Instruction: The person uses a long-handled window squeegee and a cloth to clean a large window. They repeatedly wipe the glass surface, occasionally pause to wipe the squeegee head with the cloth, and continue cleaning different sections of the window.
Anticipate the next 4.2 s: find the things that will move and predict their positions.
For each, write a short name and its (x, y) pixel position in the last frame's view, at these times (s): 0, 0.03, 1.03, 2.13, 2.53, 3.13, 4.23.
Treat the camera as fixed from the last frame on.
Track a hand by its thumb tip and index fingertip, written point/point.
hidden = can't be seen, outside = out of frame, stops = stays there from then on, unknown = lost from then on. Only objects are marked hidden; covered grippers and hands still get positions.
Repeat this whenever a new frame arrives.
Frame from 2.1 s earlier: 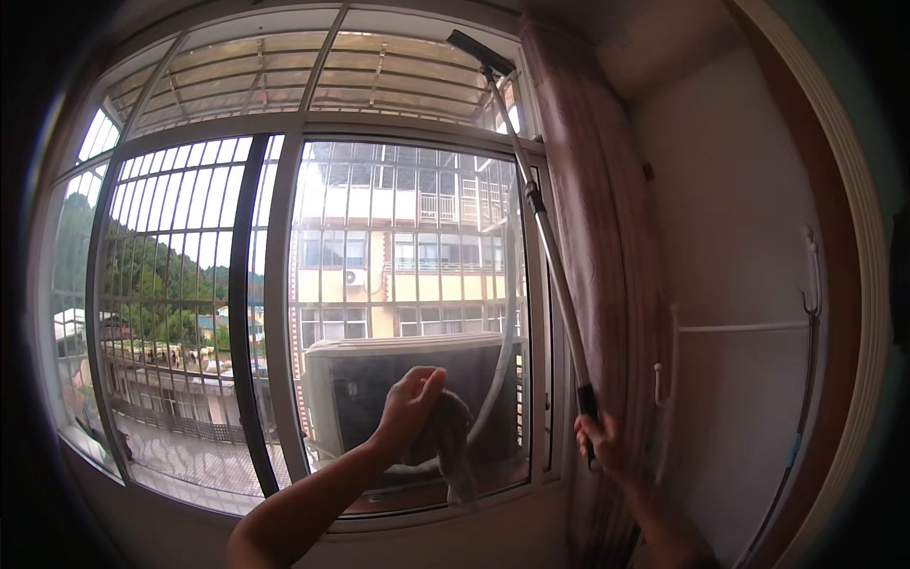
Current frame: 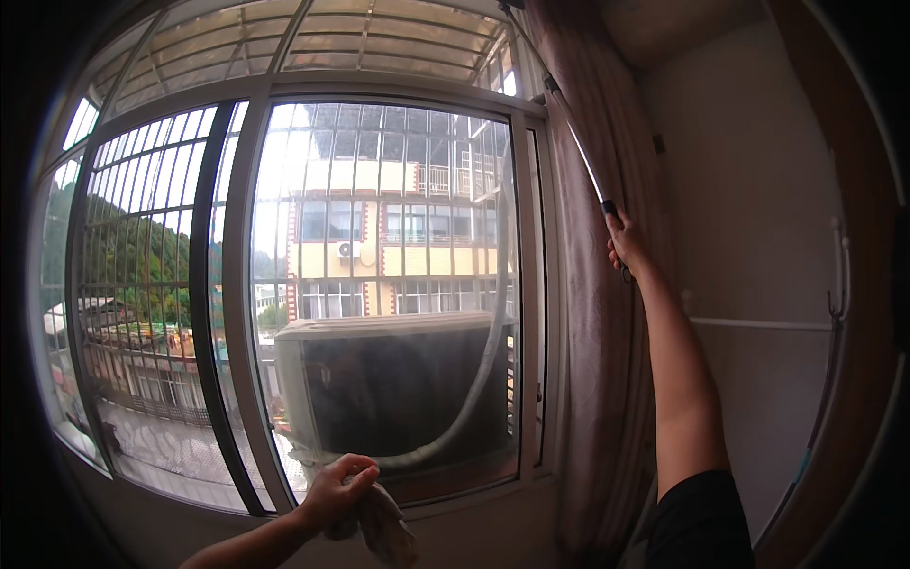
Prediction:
long-handled window squeegee: (555, 94) (556, 96) (574, 224) (536, 283) (541, 292) (498, 64) (513, 78)
gray-beige cleaning cloth: (378, 522) (378, 523) (409, 545) (410, 568) outside (341, 554) (354, 549)
left hand: (375, 473)/(373, 466) (375, 474)/(373, 466) (427, 506)/(427, 494) (430, 531)/(436, 518) (409, 531)/(417, 519) (351, 516)/(357, 506) (365, 512)/(371, 504)
right hand: (607, 214)/(608, 204) (608, 221)/(611, 211) (612, 442)/(620, 422) (543, 557)/(565, 527) outside/(559, 562) (564, 247)/(573, 229) (608, 266)/(615, 214)

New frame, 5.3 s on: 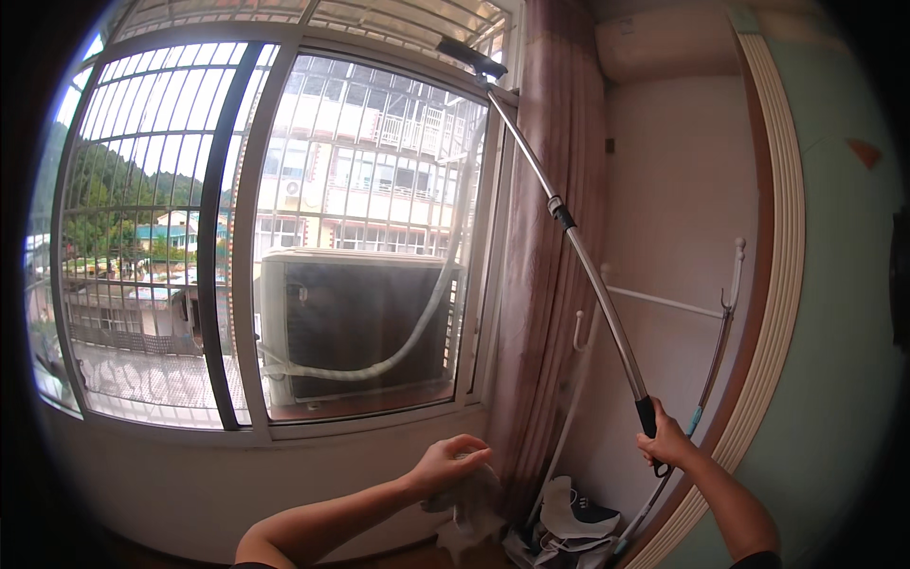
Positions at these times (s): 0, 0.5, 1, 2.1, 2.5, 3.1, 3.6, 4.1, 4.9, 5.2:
long-handled window squeegee: (562, 215) (601, 201) (567, 298) (494, 455) (459, 522) (456, 549) (474, 541) (486, 538) (441, 456) (397, 355)
gray-beige cleaning cloth: (468, 509) (522, 512) (514, 434) (455, 564) (360, 371) (346, 428) (340, 484) (330, 465) hidden hidden
left hand: (486, 454)/(483, 450) (550, 459)/(541, 455) (551, 375)/(534, 359) (457, 525)/(453, 521) (383, 364)/(358, 342) (346, 435)/(338, 412) (332, 484)/(327, 468) (322, 458)/(327, 448) outside/(479, 554) (497, 560)/(492, 542)
right hand: (638, 437)/(645, 400) (708, 425)/(710, 382) (601, 563)/(618, 528) (522, 532)/(516, 538) outside outside outside outside (493, 545)/(495, 530) (417, 446)/(428, 423)

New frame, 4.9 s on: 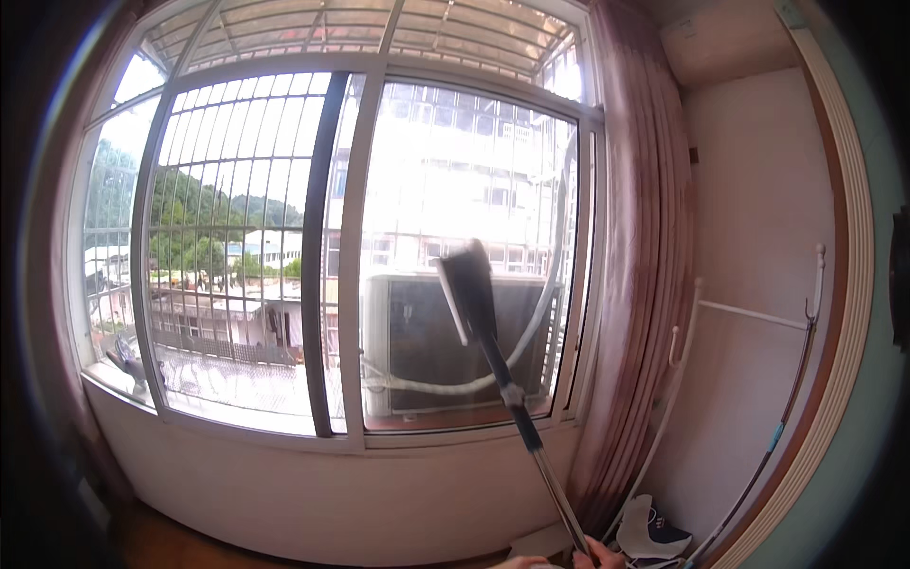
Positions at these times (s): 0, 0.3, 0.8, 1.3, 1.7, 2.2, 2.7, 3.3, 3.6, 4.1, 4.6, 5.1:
long-handled window squeegee: (543, 467) (514, 369) (508, 373) (537, 266) (534, 196) (531, 52) (521, 38) (531, 43) (554, 72) (590, 139) (607, 192) (637, 194)
gray-beige cleaning cloth: hidden hidden (484, 480) (519, 374) (519, 338) (382, 477) (370, 477) (377, 484) (413, 499) (494, 515) (519, 527) (565, 530)
left hand: outside/(560, 564) outside/(577, 552) (527, 411)/(533, 410) (546, 279)/(552, 287) (527, 254)/(503, 222) (416, 441)/(406, 392) (393, 446)/(383, 406) (402, 453)/(397, 417) (443, 465)/(441, 431) (527, 480)/(526, 445) (557, 489)/(557, 455) (610, 489)/(611, 453)
right hand: (580, 554)/(584, 539) (528, 456)/(540, 434) outside/(551, 567) outside/(568, 562) (556, 504)/(575, 472) (578, 204)/(591, 174) (564, 151)/(578, 126) (600, 173)/(604, 139) (637, 250)/(643, 205) (674, 365)/(686, 313) (698, 456)/(718, 400) (771, 511)/(790, 445)

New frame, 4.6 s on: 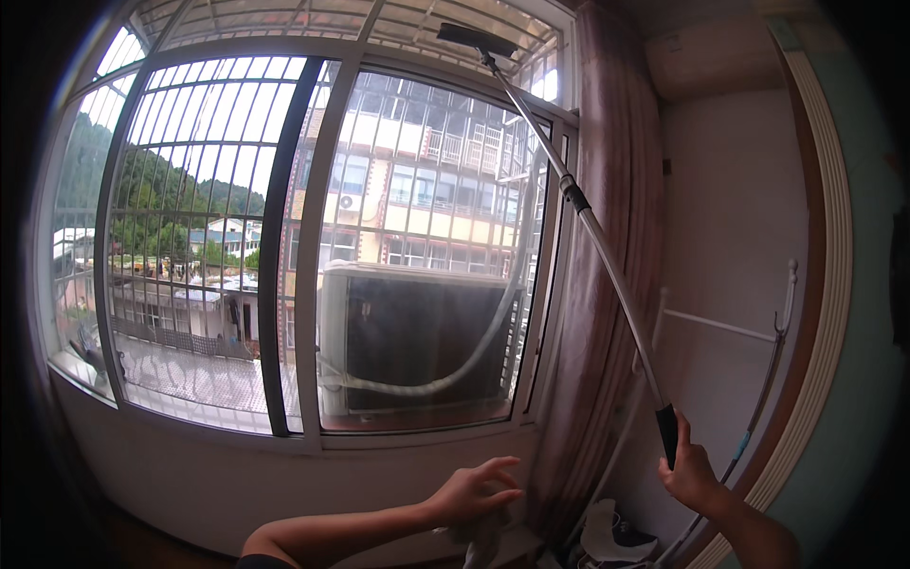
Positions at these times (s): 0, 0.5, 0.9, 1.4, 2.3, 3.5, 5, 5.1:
long-handled window squeegee: (574, 195) (605, 198) (639, 165) (637, 276) (505, 414) (403, 537) (334, 352) (341, 359)
gray-beige cleaning cloth: (481, 535) (527, 538) (567, 525) (626, 410) outside (285, 396) (307, 333) (319, 315)
left hand: (518, 496)/(517, 462) (572, 497)/(573, 461) (611, 467)/(612, 431) (655, 314)/(642, 298) outside (278, 357)/(260, 337) (304, 265)/(316, 276) (308, 240)/(320, 254)
right hand: (664, 463)/(684, 408) (742, 519)/(761, 455) (822, 490)/(834, 418) outside/(709, 543) (524, 509)/(517, 496) outside outside outside

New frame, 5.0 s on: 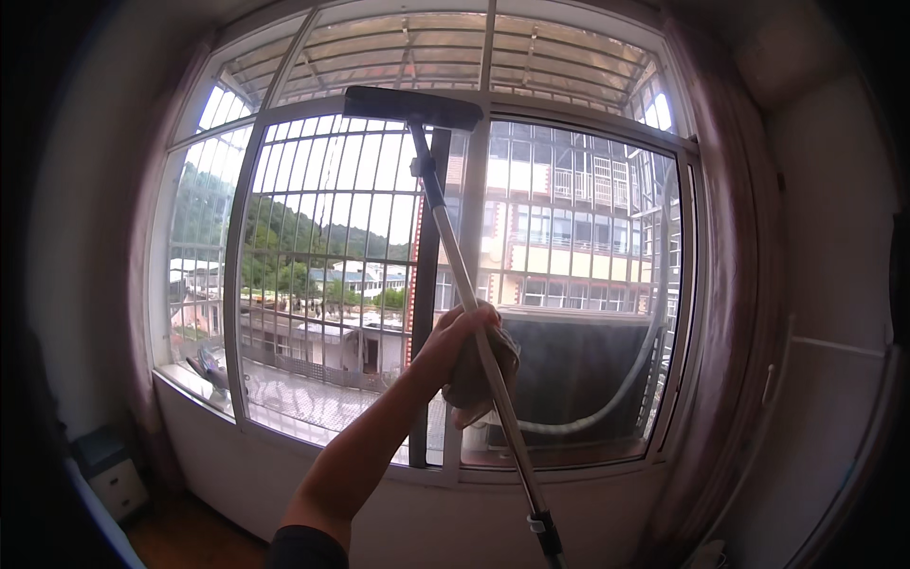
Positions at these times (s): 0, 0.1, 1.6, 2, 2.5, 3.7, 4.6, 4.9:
long-handled window squeegee: (498, 391) (506, 398) (438, 94) (412, 77) (411, 69) (422, 136) (443, 275) (431, 307)
gray-beige cleaning cloth: (481, 374) (493, 357) (351, 459) (323, 459) (310, 458) (335, 453) (382, 404) (393, 401)
left hand: (480, 310)/(490, 321) (483, 287)/(494, 300) (375, 430)/(381, 425) (338, 430)/(344, 429) (325, 430)/(332, 431) (358, 421)/(366, 419) (407, 349)/(417, 350) (420, 338)/(433, 339)
right hand: outside outside (482, 260)/(484, 256) (450, 180)/(449, 180) (449, 158)/(446, 163) (438, 287)/(447, 279) (430, 518)/(442, 502) (435, 568)/(449, 546)

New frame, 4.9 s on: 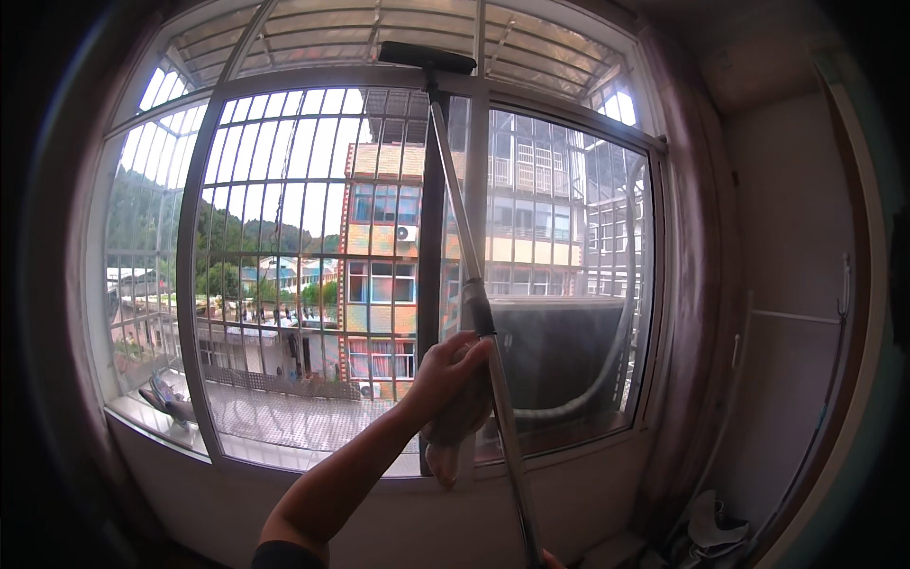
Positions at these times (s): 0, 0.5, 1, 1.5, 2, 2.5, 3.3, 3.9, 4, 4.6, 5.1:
long-handled window squeegee: (478, 307) (480, 260) (477, 199) (476, 206) (468, 239) (484, 272) (557, 284) (654, 357) (668, 364) (683, 389) (661, 451)
gray-beige cleaning cloth: (458, 420) (465, 378) (462, 306) (461, 309) (445, 353) (462, 397) (542, 416) (624, 537) (638, 548) (612, 533) (527, 280)
left hand: (485, 344)/(486, 342) (500, 293)/(492, 296) (490, 229)/(485, 239) (487, 235)/(482, 241) (481, 271)/(475, 273) (502, 306)/(491, 307) (596, 321)/(564, 324) (662, 490)/(659, 470) (667, 507)/(663, 489) (621, 494)/(612, 497) (591, 291)/(588, 254)
right hand: outside/(530, 548) (541, 533)/(543, 507) (533, 469)/(533, 441) (524, 467)/(523, 443) (508, 513)/(504, 492) (540, 560)/(536, 535) outside (641, 546)/(626, 525) (682, 500)/(669, 478) (702, 493)/(688, 497) (678, 558)/(667, 563)

